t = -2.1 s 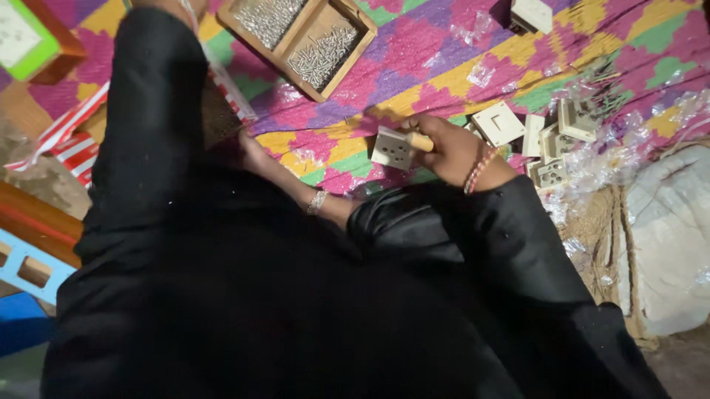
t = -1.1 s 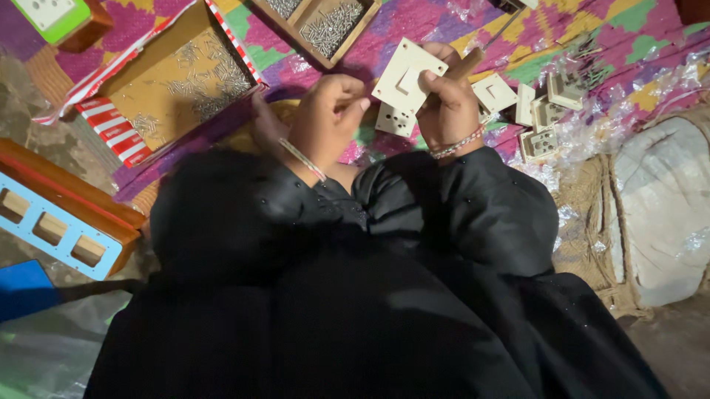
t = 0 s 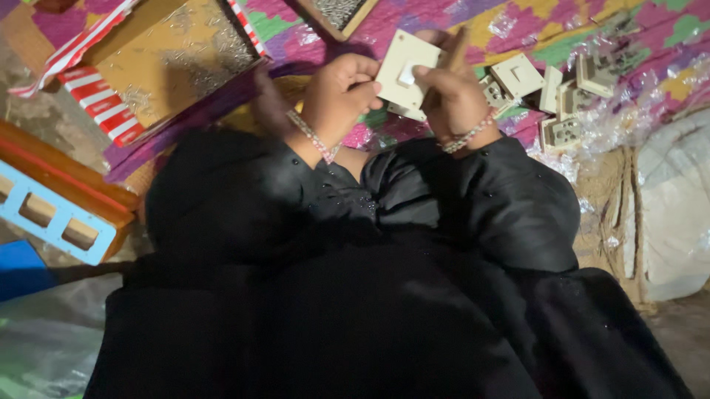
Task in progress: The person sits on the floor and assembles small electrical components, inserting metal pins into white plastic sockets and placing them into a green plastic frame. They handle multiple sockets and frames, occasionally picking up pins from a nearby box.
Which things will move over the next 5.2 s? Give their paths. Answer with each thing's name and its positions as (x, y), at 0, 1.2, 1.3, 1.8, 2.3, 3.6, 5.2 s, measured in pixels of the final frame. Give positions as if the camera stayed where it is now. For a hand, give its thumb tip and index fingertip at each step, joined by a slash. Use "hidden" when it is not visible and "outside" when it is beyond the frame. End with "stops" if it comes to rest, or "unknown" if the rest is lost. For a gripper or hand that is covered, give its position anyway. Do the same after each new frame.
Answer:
wooden-handled screwdriver: (456, 52) (567, 57) (561, 58) (562, 61) (589, 46) hidden (556, 46)
white square switch plate: (407, 70) (450, 35) stops
white square socket plate: (550, 89) hidden hidden (546, 98) (550, 87) (530, 30) (518, 11)
wooden box with light blue four-slot frame: (47, 202) (47, 202) (47, 202) (47, 202) (47, 202) (47, 202) (29, 236)
left hand: (378, 84)/(381, 70) (371, 132)/(369, 106) (373, 133)/(372, 107) (373, 136)/(373, 108) (371, 135)/(371, 108) (372, 136)/(374, 108) (75, 163)/outside
right hand: (418, 71)/(420, 35) (564, 76)/(572, 70) (558, 81)/(569, 70) (557, 93)/(554, 73) (572, 70)/(576, 66) (547, 45)/(555, 39) (424, 115)/(427, 85)

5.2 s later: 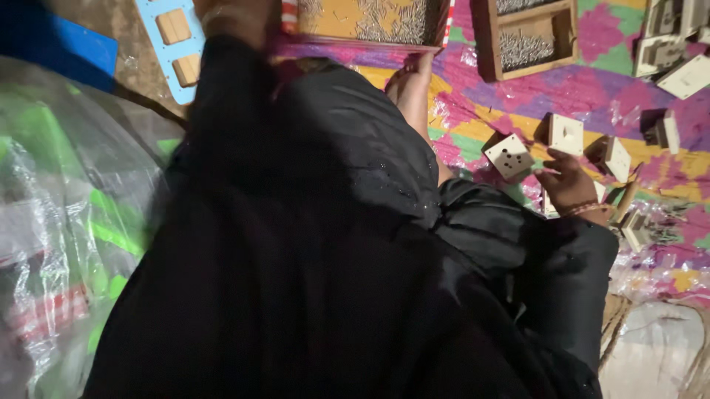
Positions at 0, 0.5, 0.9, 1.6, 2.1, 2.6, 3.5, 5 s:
wooden box with light blue four-slot frame: (177, 33) (195, 3) (199, 9) (433, 13) (685, 196) outside (589, 180) outside
left hand: (233, 6)/outside (238, 31)/(159, 14) (222, 31)/outside (405, 69)/outside (516, 208)/(565, 139) (532, 221)/(582, 164) (508, 133)/(565, 122) (417, 4)/outside
right hand: (538, 172)/(552, 151) (521, 179)/(533, 163) (512, 181)/(526, 166) (521, 165)/(528, 146) (617, 177)/(607, 145) (672, 184)/(653, 155) (574, 156)/(566, 129) (690, 187)/(702, 195)

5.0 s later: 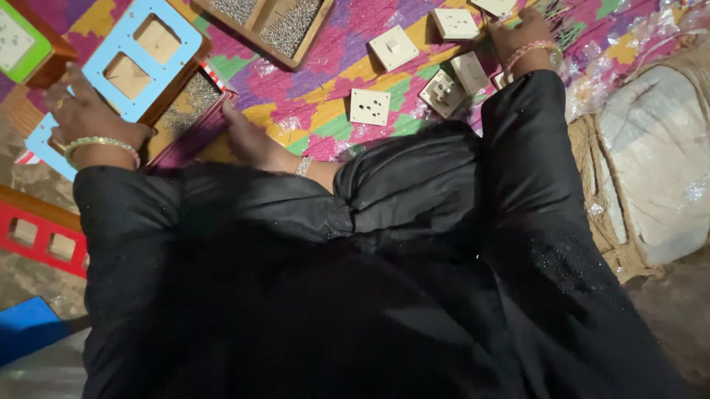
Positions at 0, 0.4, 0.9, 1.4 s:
wooden box with light blue four-slot frame: (114, 92) (118, 97) (112, 93) (100, 101)
white square switch plate: (495, 6) (496, 4) outside outside
left hand: (149, 131)/(65, 66) (161, 136)/(67, 66) (166, 132)/(76, 65) (161, 131)/(66, 74)
right hand: (494, 25)/(513, 18) (491, 28)/(506, 23) (508, 10)/(516, 11) outside

